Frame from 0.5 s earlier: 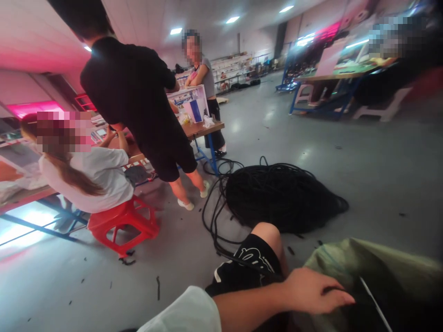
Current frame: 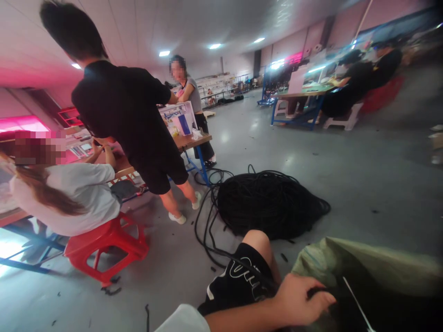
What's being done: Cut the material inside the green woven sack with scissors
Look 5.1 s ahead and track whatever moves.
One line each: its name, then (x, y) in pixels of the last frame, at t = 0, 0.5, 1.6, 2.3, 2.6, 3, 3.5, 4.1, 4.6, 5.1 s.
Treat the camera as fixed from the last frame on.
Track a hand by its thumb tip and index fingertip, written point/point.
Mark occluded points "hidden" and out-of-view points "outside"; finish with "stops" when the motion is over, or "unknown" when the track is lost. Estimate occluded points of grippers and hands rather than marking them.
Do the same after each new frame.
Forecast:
black cord strands: (316, 291) (331, 290) (327, 288) (332, 295) (321, 292) (322, 285) (336, 300) (333, 291) (329, 296) (321, 287)
left hand: (334, 297)/(332, 297) (337, 301)/(321, 287) (335, 295)/(335, 302) (338, 307)/(336, 296) (336, 304)/(331, 293) (332, 292)/(321, 285) (335, 305)/(339, 297) (332, 285)/(332, 303) (343, 307)/(339, 305) (338, 295)/(340, 306)

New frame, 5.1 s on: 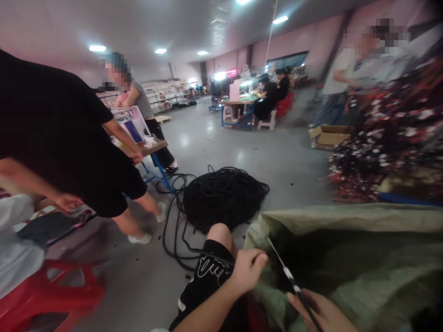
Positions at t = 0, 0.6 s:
black cord strands: (260, 255) (270, 261)
left hand: (269, 256)/(273, 264) (272, 267)/(272, 259)
right hand: (289, 294)/(293, 309) (290, 296)/(300, 316)

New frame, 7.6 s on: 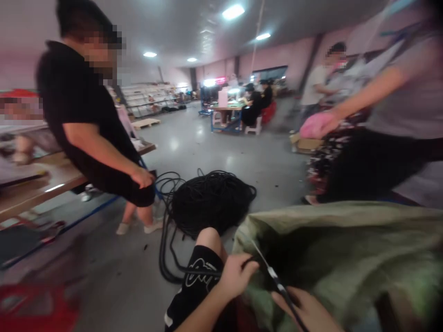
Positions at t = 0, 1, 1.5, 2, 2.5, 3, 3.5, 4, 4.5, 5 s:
black-handled scissors: (276, 279) (283, 292) (284, 292) (283, 289) stops
black cord strands: (249, 261) (252, 265) (255, 265) (258, 268) (256, 266) (254, 263) (257, 267) (254, 262) (247, 256) (255, 264)
left hand: (260, 265)/(260, 274) (262, 269)/(259, 268) (257, 270)/(258, 265) (259, 270)/(258, 267) (260, 269)/(259, 273) (258, 265)/(260, 277) (256, 261)/(260, 282) (259, 268)/(256, 260) (250, 258)/(248, 257) (260, 268)/(260, 265)
right hand: (278, 299)/(281, 315) (277, 302)/(294, 326) (280, 311)/(294, 327) (277, 306)/(289, 317) (279, 301)/(300, 326) (278, 302)/(298, 329) (278, 303)/outside (278, 300)/(295, 322) (279, 299)/(295, 317) (277, 299)/(298, 325)

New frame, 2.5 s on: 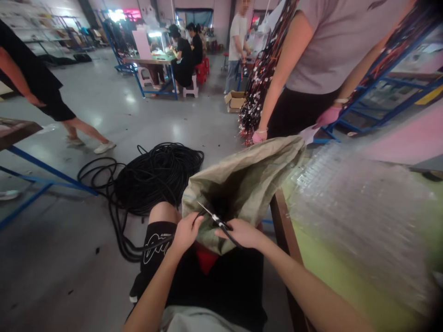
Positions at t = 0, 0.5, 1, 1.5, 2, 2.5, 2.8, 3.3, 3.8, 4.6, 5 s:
black cord strands: (198, 218) (196, 216) (198, 218) (197, 215) (190, 213) (197, 216) (197, 215) (196, 217) (197, 218) (194, 215) (201, 212)
left hand: (201, 218)/(202, 220) (198, 216)/(202, 223) (196, 214)/(202, 227) (200, 218)/(198, 212) (193, 214)/(191, 213) (201, 217)/(202, 215) (201, 218)/(201, 213) (201, 217)/(200, 215) (202, 220)/(202, 221) (196, 219)/(196, 215) (202, 216)/(202, 211)

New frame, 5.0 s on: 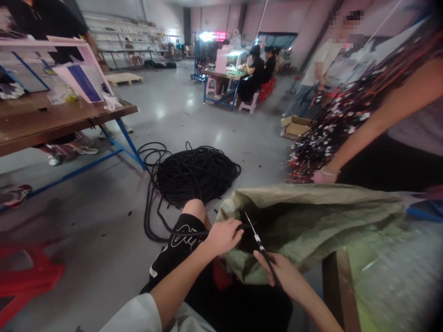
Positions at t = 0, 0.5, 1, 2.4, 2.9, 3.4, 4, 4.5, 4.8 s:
black-handled scissors: (260, 243) (259, 245) (260, 243) (272, 238) (267, 240) (260, 243) (258, 240) stops
black cord strands: (242, 227) (237, 226) (239, 230) (244, 219) (238, 216) (240, 225) (237, 221) stops
left hand: (242, 232)/(242, 227) (240, 229)/(241, 225) (245, 232)/(244, 234) (241, 225)/(240, 226) (242, 225)/(239, 218) (246, 229)/(245, 224) (242, 225)/(242, 218) stops
right hand: (255, 253)/(263, 272) (256, 253)/(266, 275) (257, 252)/(266, 272) (264, 247)/(274, 269) (264, 246)/(271, 266) (254, 252)/(263, 268) (253, 246)/(261, 264) (255, 245)/(262, 261) (253, 246)/(262, 267)

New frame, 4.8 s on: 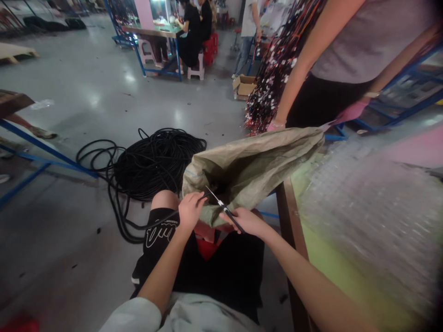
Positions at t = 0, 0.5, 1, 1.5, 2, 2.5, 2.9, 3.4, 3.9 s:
left hand: (205, 198)/(205, 194) (204, 196)/(206, 200) (205, 197)/(203, 195) (204, 197)/(207, 203) (206, 199)/(203, 196) (207, 199)/(205, 197) (204, 198)/(207, 203) (207, 199)/(204, 196) (204, 198)/(206, 201)

